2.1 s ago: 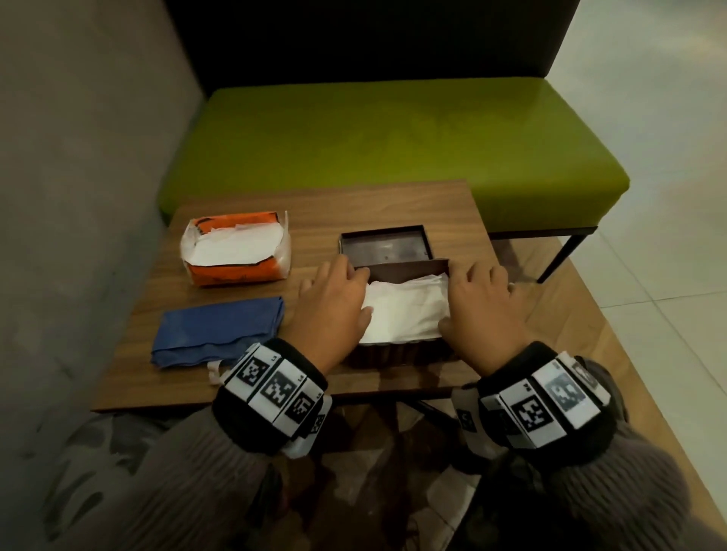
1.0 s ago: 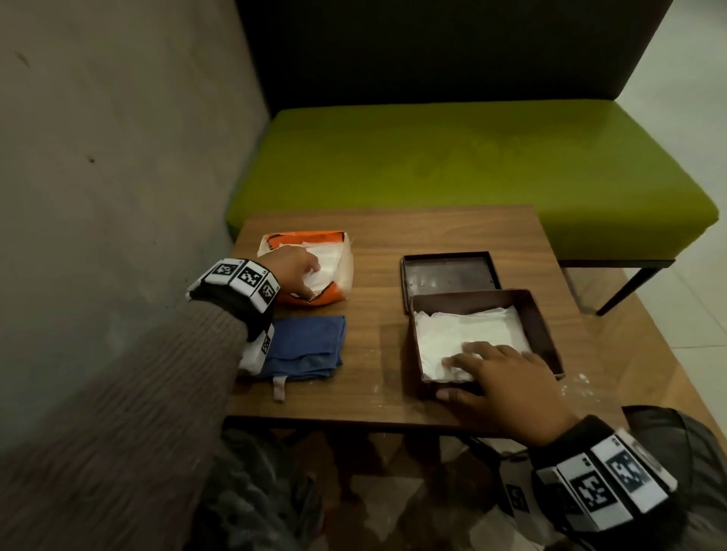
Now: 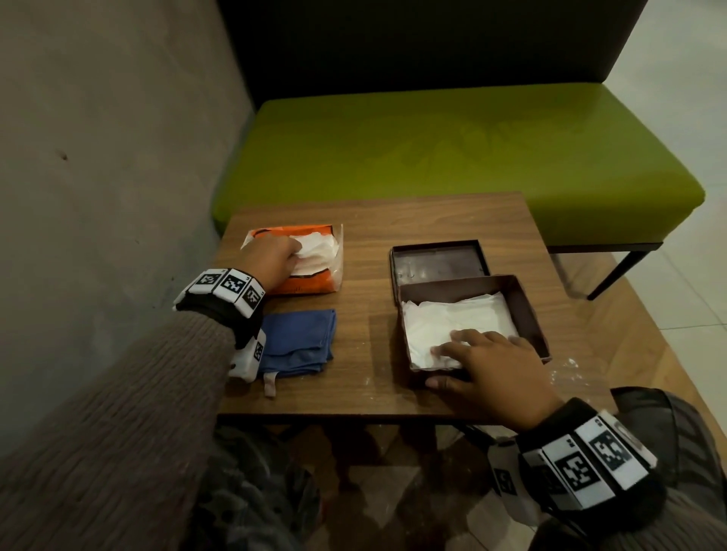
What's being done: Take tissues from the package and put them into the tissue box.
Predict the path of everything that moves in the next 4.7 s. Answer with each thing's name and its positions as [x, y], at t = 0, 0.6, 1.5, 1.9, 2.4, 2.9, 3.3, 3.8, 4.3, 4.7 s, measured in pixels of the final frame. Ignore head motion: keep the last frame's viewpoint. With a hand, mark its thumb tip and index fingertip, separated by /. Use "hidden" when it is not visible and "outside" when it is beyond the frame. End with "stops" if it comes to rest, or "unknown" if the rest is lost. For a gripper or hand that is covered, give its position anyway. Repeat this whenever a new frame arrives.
stack of white tissues: [309, 252] [310, 279] [406, 436] [415, 452] [405, 471] [421, 462] [430, 469] [432, 463] [454, 425] [453, 420]
left hand: [294, 254]/[290, 266] [276, 265]/[285, 253] [386, 423]/[377, 379] [378, 420]/[372, 383] [378, 406]/[390, 380] [405, 441]/[395, 386] [421, 431]/[409, 376] [430, 431]/[421, 381] [396, 426]/[398, 387] [404, 399]/[413, 368]
right hand: [423, 378]/[431, 346] [414, 383]/[427, 310] [457, 385]/[440, 375] [486, 408]/[484, 407] [396, 506]/[395, 451] [514, 396]/[485, 400] [470, 399]/[434, 394] [435, 440]/[432, 388] [499, 411]/[495, 367] [491, 399]/[489, 365]

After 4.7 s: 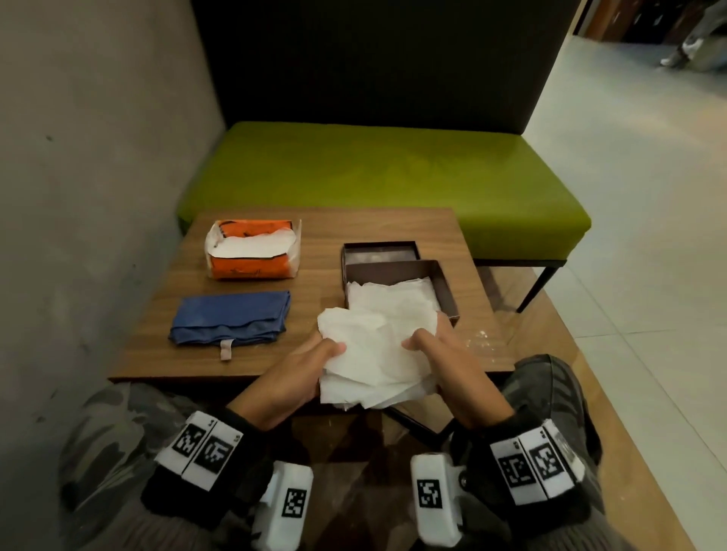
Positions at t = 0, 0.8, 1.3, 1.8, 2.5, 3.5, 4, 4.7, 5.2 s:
stack of white tissues: [378, 352] [396, 296] [389, 300] [401, 293] [401, 293] [401, 293] [401, 293] [401, 293] hidden
stack of white tissues: [252, 244] [252, 244] [252, 244] [252, 244] [274, 247] [235, 199] [342, 309] [349, 341] [373, 314]
left hand: [341, 339]/[350, 319] [371, 284]/[356, 294] [371, 305]/[360, 291] [255, 250]/[259, 244] [259, 258]/[257, 256] [223, 190]/[219, 178] [318, 289]/[335, 283] [369, 320]/[362, 291] [347, 315]/[348, 298]
right hand: [407, 334]/[408, 312] [423, 293]/[436, 285] [408, 302]/[413, 293] [345, 342]/[357, 308] [348, 332]/[356, 306] [345, 334]/[359, 303] [358, 269]/[343, 282] [377, 280]/[405, 266] [407, 295]/[400, 291]

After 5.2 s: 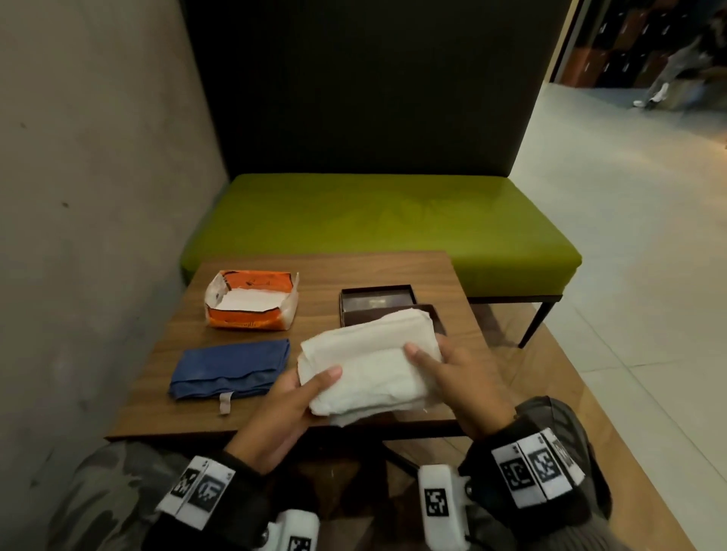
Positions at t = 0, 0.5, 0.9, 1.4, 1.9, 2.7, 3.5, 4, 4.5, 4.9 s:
stack of white tissues: [370, 366] [383, 354] [398, 323] [403, 330] [400, 336] stops
stack of white tissues: [251, 301] [251, 301] [251, 301] [251, 301] [251, 301] [251, 301] [271, 302] [263, 271] [288, 308] [341, 364]
left hand: [344, 368]/[346, 349] [345, 351]/[350, 331] [359, 308]/[354, 323] [389, 347]/[381, 341] [376, 352]/[377, 354] [251, 307]/[252, 292] [269, 310]/[265, 301] [252, 268]/[254, 267] [281, 299]/[282, 279] [325, 337]/[341, 327]
right hand: [403, 345]/[397, 341] [421, 345]/[411, 335] [433, 315]/[439, 302] [385, 349]/[400, 337] [380, 348]/[395, 332] [361, 362]/[373, 348] [361, 361]/[372, 342] [360, 362]/[373, 344] [354, 320]/[362, 308] [349, 322]/[337, 333]

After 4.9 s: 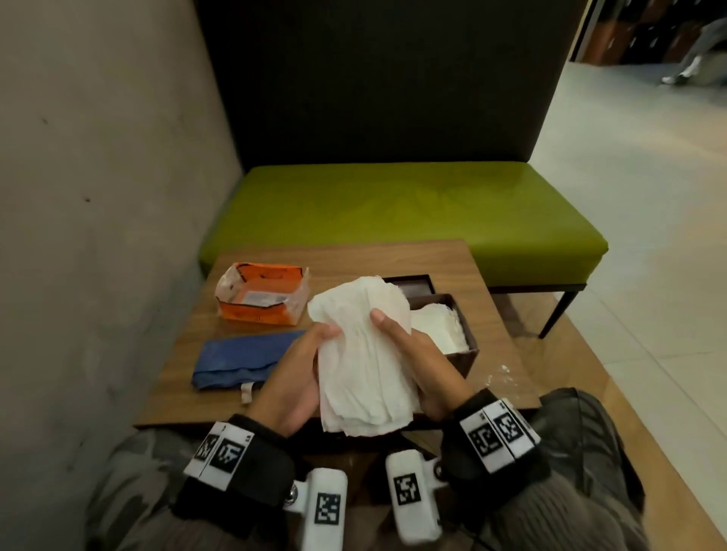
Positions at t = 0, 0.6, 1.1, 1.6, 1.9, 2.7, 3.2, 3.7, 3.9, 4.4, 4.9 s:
dark brown box lid: [411, 285] [411, 285] [411, 285] [411, 285] [411, 285] [411, 285] [411, 285] [411, 285] [411, 285] [411, 285] [383, 271]
stack of white tissues: [362, 356] [358, 394] [363, 409] [382, 401] [403, 352] [409, 314] [405, 318] [411, 313] stops
left hand: [344, 328]/[360, 318] [359, 354]/[355, 340] [364, 342]/[378, 344] [392, 366]/[391, 347] [390, 391]/[388, 362] [373, 319]/[369, 322] [383, 329]/[382, 331] [381, 347]/[380, 314] [380, 352]/[378, 331] [355, 320]/[371, 305] [353, 295]/[354, 287]
right hand: [369, 313]/[357, 325] [386, 346]/[396, 354] [362, 353]/[356, 343] [381, 353]/[376, 343] [408, 324]/[413, 313] [440, 314]/[441, 302] [408, 339]/[409, 314] [408, 342]/[408, 326] [406, 344]/[405, 326] [386, 373]/[390, 335] [388, 374]/[392, 335]

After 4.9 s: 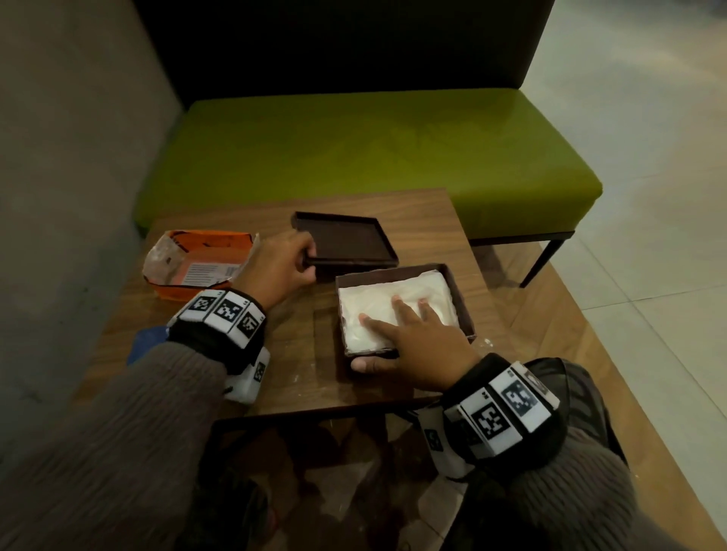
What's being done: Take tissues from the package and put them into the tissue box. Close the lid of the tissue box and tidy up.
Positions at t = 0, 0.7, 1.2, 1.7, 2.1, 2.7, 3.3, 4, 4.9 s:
brown woven tissue box: [401, 317] [401, 317] [401, 317] [401, 317] [393, 324] [366, 306] [363, 323] [363, 323] [362, 269]
dark brown box lid: [344, 241] [392, 275] [404, 305] [401, 300] [391, 303] hidden hidden hidden hidden
single white tissue: hidden hidden hidden hidden hidden [366, 267] [371, 300] [374, 300] [362, 245]
left hand: [313, 267]/[313, 258] [320, 233]/[335, 244] [348, 261]/[346, 271] [397, 287]/[394, 251] [322, 270]/[321, 290] [315, 307]/[295, 295] [366, 298]/[370, 288] [365, 291]/[362, 291] [327, 289]/[332, 272]
right hand: [354, 367]/[360, 315] [473, 257]/[470, 285] [460, 280]/[468, 300] [397, 278]/[404, 247] [444, 268]/[458, 283] [404, 302]/[429, 267] [343, 326]/[387, 259] [344, 329]/[396, 263] [395, 287]/[395, 272]

